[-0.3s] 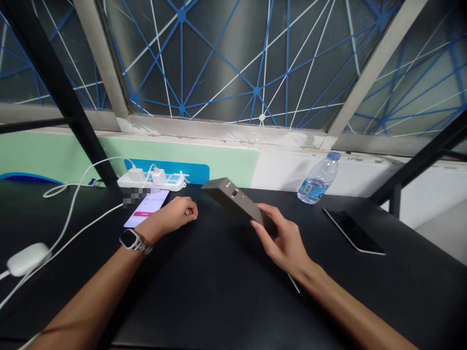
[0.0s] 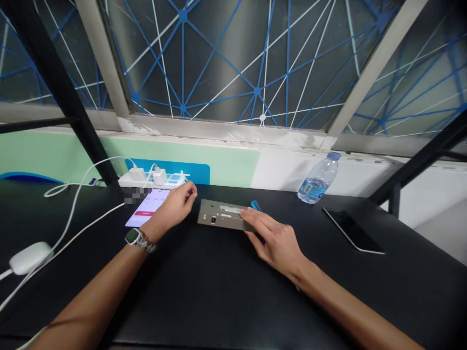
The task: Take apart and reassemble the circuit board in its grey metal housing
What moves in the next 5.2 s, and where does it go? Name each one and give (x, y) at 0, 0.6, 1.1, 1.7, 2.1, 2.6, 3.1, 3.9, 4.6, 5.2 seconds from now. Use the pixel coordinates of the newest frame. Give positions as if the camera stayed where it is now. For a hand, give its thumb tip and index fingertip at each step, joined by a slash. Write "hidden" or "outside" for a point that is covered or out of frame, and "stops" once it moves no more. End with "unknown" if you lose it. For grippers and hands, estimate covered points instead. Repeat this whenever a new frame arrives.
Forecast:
blue-handled screwdriver: (257, 208) (257, 208) (266, 223) (302, 206) (301, 208) (301, 208) (317, 169) (269, 174) (258, 172) (260, 172)
left hand: (196, 195)/(197, 197) (220, 210)/(221, 215) (221, 208)/(222, 212) (224, 202)/(221, 206) (226, 204)/(223, 207) (225, 204)/(225, 207) (246, 214)/(244, 216) (251, 218)/(252, 221) (253, 213)/(249, 211) (256, 215)/(251, 208)
right hand: (251, 232)/(239, 217) (243, 230)/(229, 217) (268, 238)/(276, 241) (276, 204)/(276, 205) (274, 204)/(273, 206) (275, 206)/(272, 206) (276, 184)/(271, 194) (251, 200)/(247, 198) (246, 197)/(251, 200) (250, 198)/(252, 197)

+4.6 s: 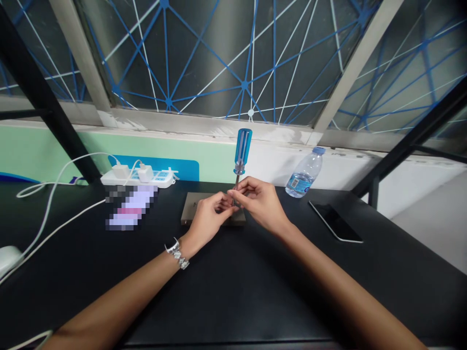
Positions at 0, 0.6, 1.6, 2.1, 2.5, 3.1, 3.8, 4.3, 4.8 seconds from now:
blue-handled screwdriver: (240, 165) (242, 165) (244, 166) (243, 166) (244, 166) (243, 166) (244, 165) (244, 165) (267, 157)
left hand: (239, 208)/(235, 206) (241, 209)/(237, 203) (236, 208)/(234, 208) (237, 210)/(238, 206) (236, 209)/(237, 209) (235, 208)/(241, 207) (235, 208)/(239, 209) (236, 209)/(240, 214) (220, 219)/(233, 217)
right hand: (230, 192)/(236, 195) (234, 192)/(237, 191) (231, 194)/(235, 192) (234, 194)/(233, 193) (232, 193)/(235, 194) (234, 193)/(237, 194) (234, 194)/(230, 191) (233, 196)/(228, 191) (244, 181)/(250, 187)

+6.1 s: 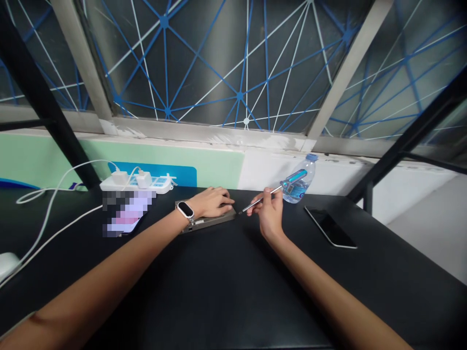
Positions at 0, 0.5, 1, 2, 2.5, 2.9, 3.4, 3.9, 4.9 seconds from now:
grey metal housing base with green circuit board: (208, 214) (193, 232) (191, 234) (199, 231) (199, 232) (199, 232) (201, 228) stops
blue-handled screwdriver: (284, 183) (250, 160) (244, 180) (223, 161) (221, 161) (217, 161) (221, 160) stops
left hand: (232, 207)/(235, 204) (209, 198)/(204, 201) (204, 206)/(219, 208) (206, 203)/(216, 205) stops
right hand: (267, 186)/(268, 193) (234, 172)/(238, 176) (235, 181)/(237, 187) (214, 183)/(214, 181) (213, 184)/(212, 181) (213, 184)/(206, 180) (211, 184)/(219, 188) (209, 186)/(218, 187) (212, 184)/(212, 188)

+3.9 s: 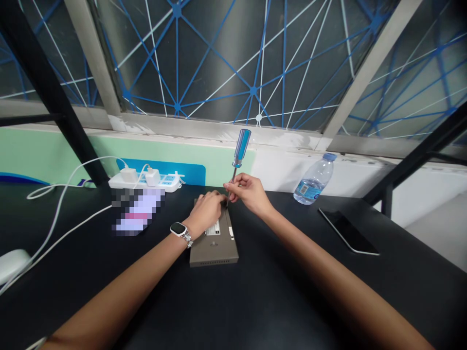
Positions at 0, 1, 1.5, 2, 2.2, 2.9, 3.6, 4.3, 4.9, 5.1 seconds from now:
blue-handled screwdriver: (238, 159) (236, 159) (235, 158) (240, 159) (239, 159) (236, 159) (279, 176) (281, 198) stops
left hand: (218, 202)/(227, 204) (217, 203)/(226, 204) (218, 202)/(225, 204) (218, 202)/(227, 204) (218, 202)/(227, 204) (218, 202)/(227, 204) (215, 212)/(223, 206) (224, 217)/(224, 218) (191, 203)/(193, 205) (171, 208)/(175, 212)
right hand: (223, 186)/(231, 186) (227, 184)/(226, 188) (227, 183)/(229, 187) (226, 184)/(233, 188) (227, 183)/(224, 186) (226, 185)/(228, 189) (248, 191)/(261, 188) (253, 205)/(264, 203) stops

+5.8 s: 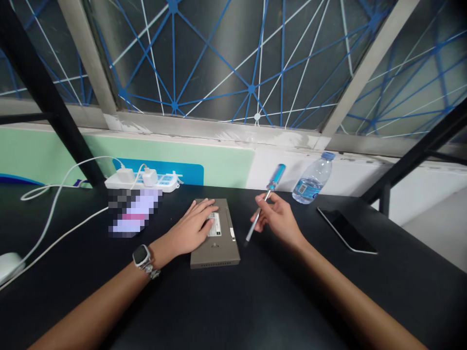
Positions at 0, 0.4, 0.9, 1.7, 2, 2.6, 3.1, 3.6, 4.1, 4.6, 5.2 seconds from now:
grey metal housing base with green circuit board: (214, 229) (220, 230) (221, 232) (226, 239) (220, 231) (222, 231) (224, 237) (226, 241) (225, 242) (218, 252) (218, 251)
grey metal housing cover: hidden hidden hidden (227, 226) (230, 225) (249, 208) (218, 178) (211, 194) stops
blue-handled screwdriver: (271, 188) (255, 212) (247, 198) (247, 198) (247, 198) (247, 198) (247, 198) (247, 198) (252, 205) (250, 165) (237, 163)
left hand: (215, 221)/(221, 211) (216, 216)/(210, 198) (215, 212)/(206, 197) (212, 201)/(223, 211) (216, 208)/(218, 201) (212, 204)/(214, 203) (216, 219)/(208, 208) (213, 224)/(207, 205) (227, 205)/(231, 205) (218, 209)/(229, 210) (227, 204)/(232, 204)
right hand: (257, 196)/(260, 200) (258, 221)/(260, 224) (232, 228)/(234, 227) (250, 229)/(246, 219) (248, 211)/(248, 200) (260, 201)/(261, 203) (233, 189)/(230, 185) (219, 199)/(216, 195) (242, 213)/(255, 217) (237, 175)/(241, 176) (227, 172)/(234, 171)

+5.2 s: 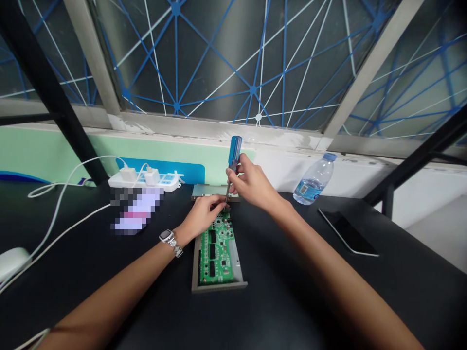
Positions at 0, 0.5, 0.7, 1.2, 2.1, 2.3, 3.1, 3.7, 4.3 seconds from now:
blue-handled screwdriver: (233, 163) (231, 166) (232, 167) (227, 169) (226, 169) (223, 169) (226, 168) stops
left hand: (227, 203)/(232, 204) (226, 204)/(230, 206) (227, 205)/(229, 207) (227, 206)/(225, 208) (215, 209)/(226, 208) (214, 209)/(225, 207) (224, 201)/(231, 202) (226, 199)/(232, 194) (228, 200)/(232, 200)
right hand: (227, 172)/(234, 171) (228, 174)/(233, 172) (229, 175)/(229, 173) (221, 172)/(239, 181) (223, 170)/(231, 174) (222, 171)/(229, 174) (220, 168)/(239, 177) (225, 171)/(234, 176) (224, 186)/(227, 188)

